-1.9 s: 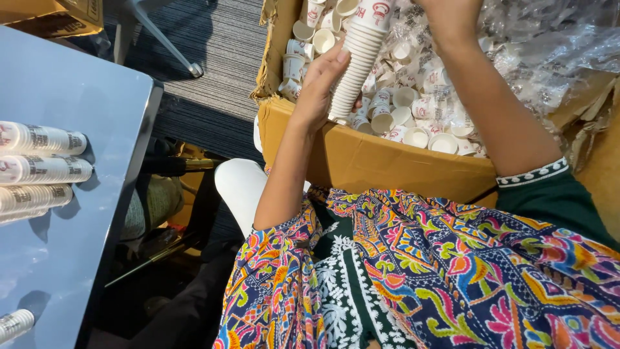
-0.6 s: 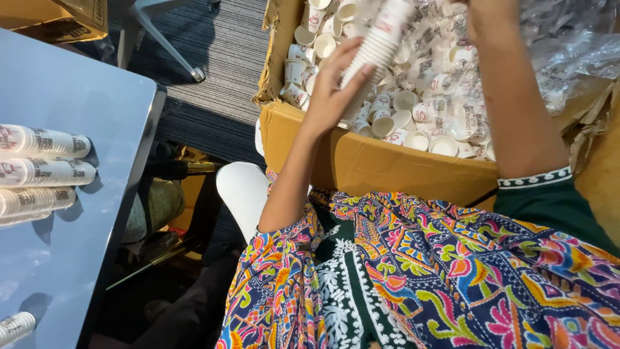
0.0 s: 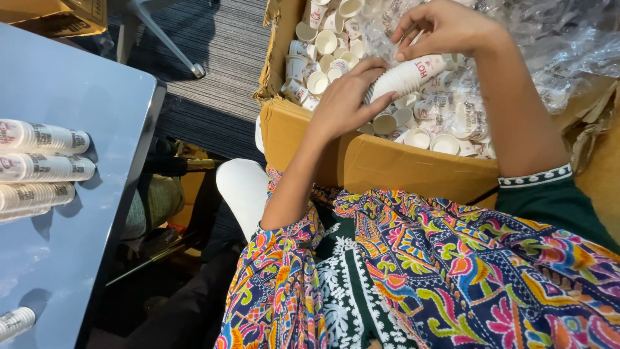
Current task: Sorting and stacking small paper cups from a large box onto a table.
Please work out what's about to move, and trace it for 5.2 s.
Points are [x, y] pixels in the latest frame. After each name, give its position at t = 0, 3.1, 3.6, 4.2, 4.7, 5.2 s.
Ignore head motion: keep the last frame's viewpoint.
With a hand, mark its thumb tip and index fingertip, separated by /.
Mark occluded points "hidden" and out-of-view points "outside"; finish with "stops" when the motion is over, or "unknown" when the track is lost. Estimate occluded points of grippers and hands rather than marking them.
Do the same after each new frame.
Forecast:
tall stack of paper cups in a clear sleeve: [405, 78] [377, 66] [363, 62] [354, 58] [338, 53] [331, 42]
left hand: [394, 96]/[388, 76] [371, 70]/[369, 21] [364, 55]/[371, 46] [359, 49]/[333, 12] [338, 38]/[334, 29] [311, 33]/[331, 32]
right hand: [402, 61]/[398, 42] outside/[416, 3] outside [388, 8]/[383, 1] [369, 37]/[362, 32] [345, 89]/[347, 21]

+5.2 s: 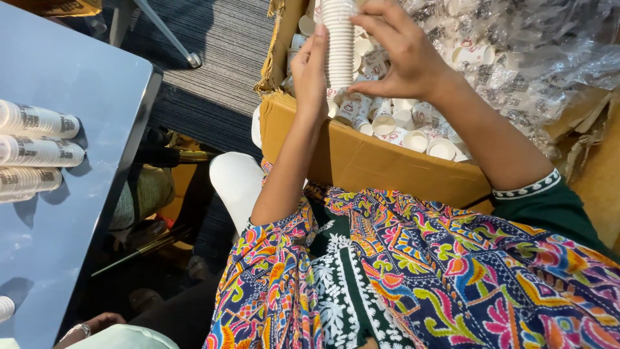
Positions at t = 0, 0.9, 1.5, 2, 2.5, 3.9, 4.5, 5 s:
tall stack of paper cups in a clear sleeve: [339, 41] [370, 44] [389, 34] [387, 44] [365, 49] [356, 48] [357, 46] [338, 6]
left hand: [319, 31]/[338, 31] [360, 57]/[352, 65] [328, 36]/[336, 46] [370, 58]/[367, 27] [359, 56]/[358, 38] [347, 62]/[348, 28] [358, 70]/[356, 17] [344, 43]/[355, 35]
right hand: [351, 89]/[357, 21] [387, 40]/[399, 28] [413, 11]/[424, 9] [415, 3]/[423, 2] [379, 35]/[385, 5] [362, 56]/[365, 47] [369, 49]/[381, 48] [359, 59]/[370, 61]

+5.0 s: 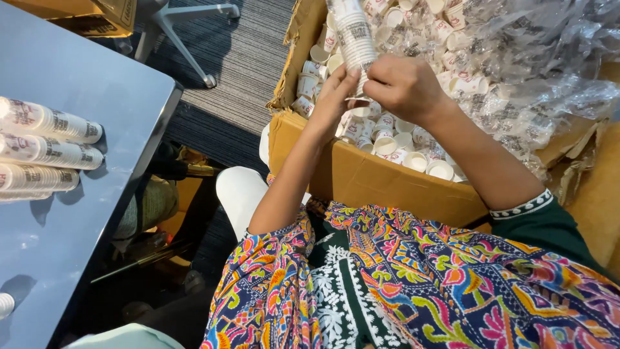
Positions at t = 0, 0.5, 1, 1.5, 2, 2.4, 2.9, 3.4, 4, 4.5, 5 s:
tall stack of paper cups in a clear sleeve: [354, 39] [143, 81] [47, 171] [55, 170] stops
short stack of white paper cups: hidden hidden hidden hidden hidden hidden hidden [332, 59] [376, 36] [403, 31] [369, 34]
left hand: [355, 70]/[365, 64] [194, 82]/[147, 83] [86, 164]/[57, 182] [93, 154]/[64, 193] [348, 55]/[352, 34] [333, 92]/[332, 57] [329, 96]/[332, 57] [340, 75]/[334, 54] [373, 33]/[359, 24] [393, 36]/[396, 39] [361, 34]/[359, 39]
right hand: [370, 85]/[380, 87] [379, 69]/[384, 64] [384, 70]/[386, 66] [384, 81]/[383, 65] [383, 86]/[382, 68] [386, 86]/[384, 66] [386, 86]/[383, 68] [385, 86]/[381, 67] [419, 15]/outside [419, 18]/[413, 3] [373, 115]/[362, 99]

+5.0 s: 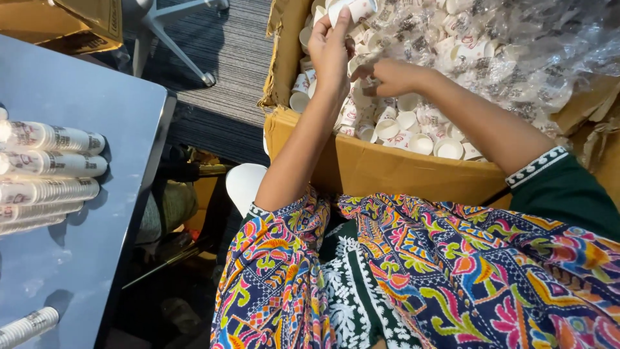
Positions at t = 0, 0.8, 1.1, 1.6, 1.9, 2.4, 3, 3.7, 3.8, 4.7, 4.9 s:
short stack of white paper cups: [352, 10] [373, 28] [357, 26] [367, 20] [360, 26] [371, 27] [358, 26] [358, 23] [360, 21] [360, 19] [347, 7]
left hand: [342, 11]/[342, 18] [370, 27]/[364, 32] [361, 22]/[356, 22] [369, 22]/[359, 34] [364, 21]/[337, 14] [378, 25]/[364, 28] [365, 30]/[347, 22] [363, 26]/[346, 19] [364, 25]/[347, 17] [367, 7]/[350, 12] outside
right hand: [368, 96]/[355, 81] [381, 45]/[379, 15] [367, 47]/[377, 19] [384, 93]/[365, 78] [389, 57]/[384, 19] [382, 43]/outside [372, 104]/[371, 99] [398, 35]/[394, 28] [393, 37]/[396, 25] outside [371, 72]/[356, 60]

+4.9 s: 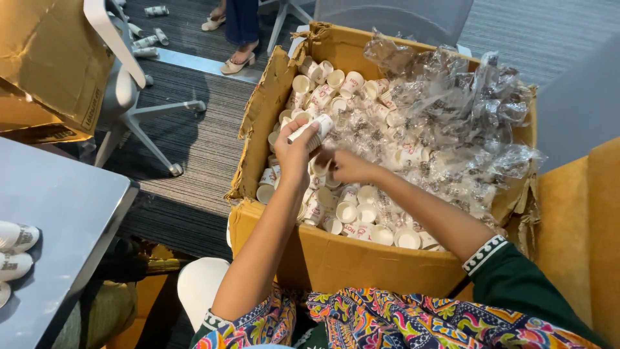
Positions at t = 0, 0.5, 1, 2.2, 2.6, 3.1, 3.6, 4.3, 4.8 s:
short stack of white paper cups: [311, 131] [315, 134] [321, 133] [324, 138] [336, 145] [335, 147] [333, 144] [339, 140] [345, 146]
white paper cup with red print: hidden hidden hidden [362, 117] [346, 139] hidden hidden hidden hidden
left hand: [313, 125]/[304, 121] [320, 129]/[315, 125] [329, 132]/[327, 129] [323, 136]/[323, 130] [342, 147]/[342, 147] [347, 151]/[329, 140] [345, 148]/[331, 143] [348, 144]/[338, 146] [353, 152]/[346, 153]
right hand: [331, 175]/[318, 165] [346, 119]/[350, 124] [343, 140]/[343, 133] [371, 108]/[366, 103] [358, 130]/[352, 120] [371, 148]/[374, 145] [402, 153]/[386, 154] [370, 141]/[366, 134] [369, 137]/[373, 132]

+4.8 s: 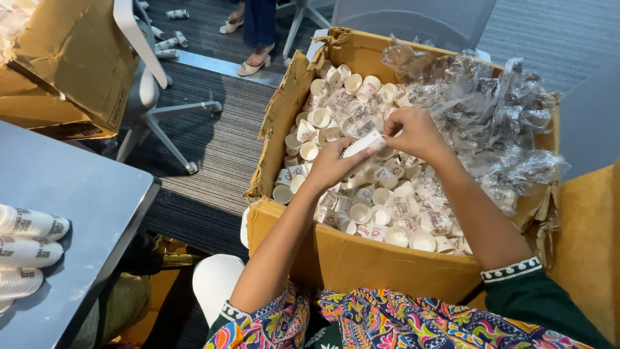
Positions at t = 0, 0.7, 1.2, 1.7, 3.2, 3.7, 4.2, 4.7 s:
short stack of white paper cups: [362, 146] [356, 140] [333, 135] [334, 138] [347, 140] [349, 155] [345, 163] [343, 163]
white paper cup with red print: [391, 134] [370, 120] hidden hidden hidden hidden hidden hidden
empty clear plastic sleeve: hidden hidden hidden [369, 137] [374, 99] [367, 95] stops
left hand: [371, 152]/[363, 153] [362, 144]/[354, 143] [336, 124]/[333, 124] [339, 127]/[340, 129] [352, 136]/[345, 134] [354, 159]/[339, 147] [353, 170]/[339, 156] [352, 170]/[331, 155]
right hand: [387, 137]/[391, 133] [377, 131]/[384, 128] [343, 183]/[342, 165] [338, 199]/[336, 178] [407, 115]/[397, 109] [374, 169]/[376, 156] [363, 161]/[350, 147] [372, 167]/[378, 160]

